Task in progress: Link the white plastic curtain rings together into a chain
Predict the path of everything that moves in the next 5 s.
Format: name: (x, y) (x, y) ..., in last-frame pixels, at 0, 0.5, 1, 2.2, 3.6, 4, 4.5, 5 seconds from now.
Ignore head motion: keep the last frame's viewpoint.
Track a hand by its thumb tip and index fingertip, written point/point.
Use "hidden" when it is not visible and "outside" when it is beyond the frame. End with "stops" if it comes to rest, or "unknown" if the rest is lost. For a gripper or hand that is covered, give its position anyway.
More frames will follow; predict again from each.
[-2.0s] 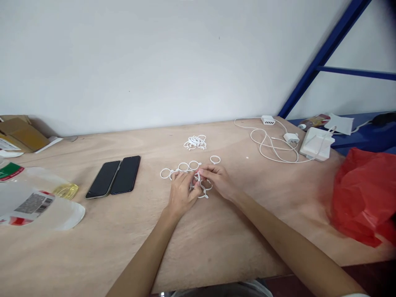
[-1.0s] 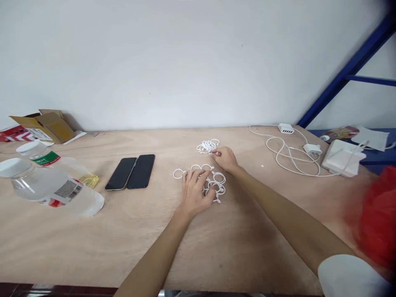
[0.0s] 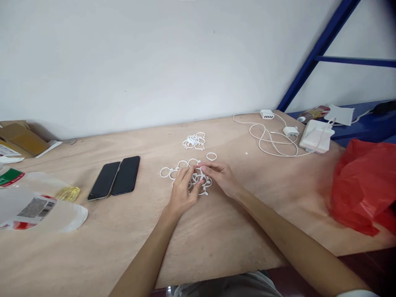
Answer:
left hand: (201, 180)/(199, 166) (199, 179)/(199, 168) (197, 185)/(201, 164) (200, 179)/(198, 169) (197, 175)/(193, 168) (198, 177)/(195, 179) (199, 178)/(198, 177) (199, 182)/(198, 164)
right hand: (201, 167)/(198, 165) (197, 165)/(198, 171) (200, 150)/(204, 147) (201, 171)/(198, 169) (195, 170)/(195, 174) (196, 169)/(192, 168) (196, 165)/(193, 169) (200, 143)/(199, 143)

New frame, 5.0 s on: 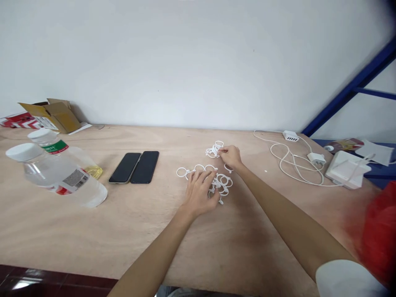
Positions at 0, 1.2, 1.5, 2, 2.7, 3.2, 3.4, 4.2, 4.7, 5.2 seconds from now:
white plastic curtain ring: (218, 151) (221, 177) (218, 182) (218, 181) hidden hidden hidden hidden hidden hidden
left hand: (217, 189)/(219, 171) (218, 183)/(217, 169) (216, 182)/(220, 172) (221, 186)/(216, 188) (218, 190)/(220, 171) (218, 185)/(219, 176) (219, 185)/(219, 176) (221, 184)/(214, 166) (219, 182)/(215, 172) (216, 182)/(214, 171)
right hand: (219, 151)/(217, 151) (220, 177)/(218, 175) (214, 183)/(215, 182) (223, 174)/(218, 174) (231, 167)/(230, 164) (224, 154)/(220, 149) (222, 155)/(220, 154) (227, 156)/(223, 156) (222, 175)/(216, 170) (221, 175)/(216, 170)

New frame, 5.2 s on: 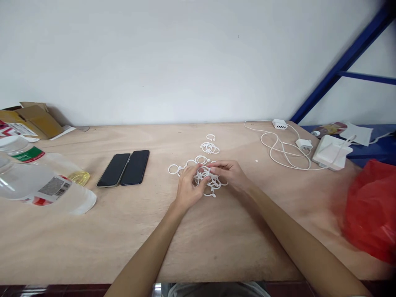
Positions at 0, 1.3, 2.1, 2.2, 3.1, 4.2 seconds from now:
white plastic curtain ring: hidden (231, 146) (229, 143) (228, 142) (197, 165) hidden
left hand: (207, 176)/(205, 166) (205, 178)/(207, 167) (205, 178)/(206, 168) (204, 178)/(206, 167) (200, 169)/(199, 164) (202, 178)/(203, 160)
right hand: (211, 169)/(207, 165) (242, 143)/(240, 147) (230, 147)/(230, 144) (230, 146)/(229, 147) (203, 171)/(199, 170) (210, 144)/(209, 136)

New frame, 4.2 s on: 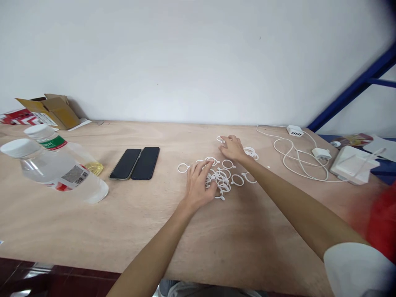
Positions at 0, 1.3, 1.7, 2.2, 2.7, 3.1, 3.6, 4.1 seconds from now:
white plastic curtain ring: (221, 139) (221, 174) hidden hidden hidden hidden hidden hidden
white plastic curtain ring: hidden hidden hidden hidden (256, 153) (266, 153) (276, 163) (263, 160)
left hand: (213, 180)/(216, 162) (220, 179)/(221, 182) (219, 179)/(219, 174) stops
right hand: (221, 146)/(220, 138) (224, 169)/(224, 176) (240, 160)/(237, 155) (255, 155)/(254, 154) (261, 154)/(259, 153) (274, 154)/(272, 153) (285, 166)/(282, 165) (275, 161)/(271, 160)

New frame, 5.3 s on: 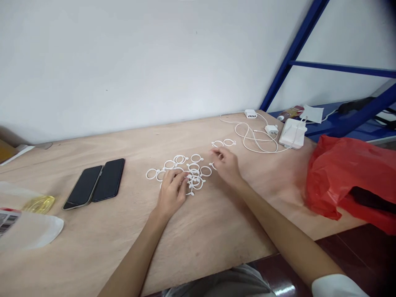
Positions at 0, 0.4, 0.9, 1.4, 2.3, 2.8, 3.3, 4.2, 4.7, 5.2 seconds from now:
white plastic curtain ring: (218, 144) (219, 145) (190, 170) (182, 176) (184, 183) (184, 181) hidden hidden hidden hidden
white plastic curtain ring: (229, 142) (229, 142) (229, 142) (229, 142) (229, 142) (229, 142) (227, 141) (192, 174) (194, 169) (193, 173)
left hand: (186, 179)/(190, 174) (188, 180)/(190, 174) (189, 181)/(187, 165) (187, 181)/(187, 171) (186, 183)/(182, 190) (187, 180)/(185, 189) (189, 181)/(189, 170) (191, 180)/(190, 172) (194, 176)/(194, 164) (194, 178)/(196, 165)
right hand: (212, 152)/(208, 152) (220, 152)/(217, 150) (190, 165)/(187, 171) (186, 173)/(184, 178) (187, 174)/(187, 186) (186, 174)/(184, 180) (222, 146)/(220, 140) (188, 183)/(189, 184) (196, 164)/(190, 165) (195, 167)/(191, 170)

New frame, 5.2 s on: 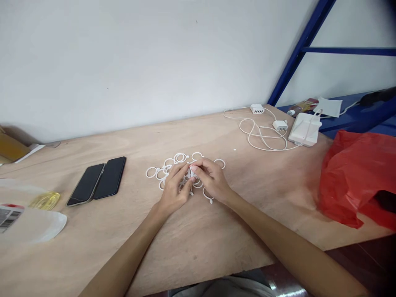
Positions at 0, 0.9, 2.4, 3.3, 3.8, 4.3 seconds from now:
white plastic curtain ring: hidden hidden (202, 184) (176, 186) (174, 184) (177, 195)
left hand: (193, 177)/(195, 164) (190, 185)/(174, 155) (179, 186)/(181, 177) (177, 187)/(177, 197) (176, 182)/(174, 194) (183, 197)/(182, 175)
right hand: (194, 166)/(189, 169) (192, 179)/(201, 151) (201, 183)/(196, 184) (172, 186)/(179, 202) (178, 179)/(179, 191) (191, 166)/(188, 168)

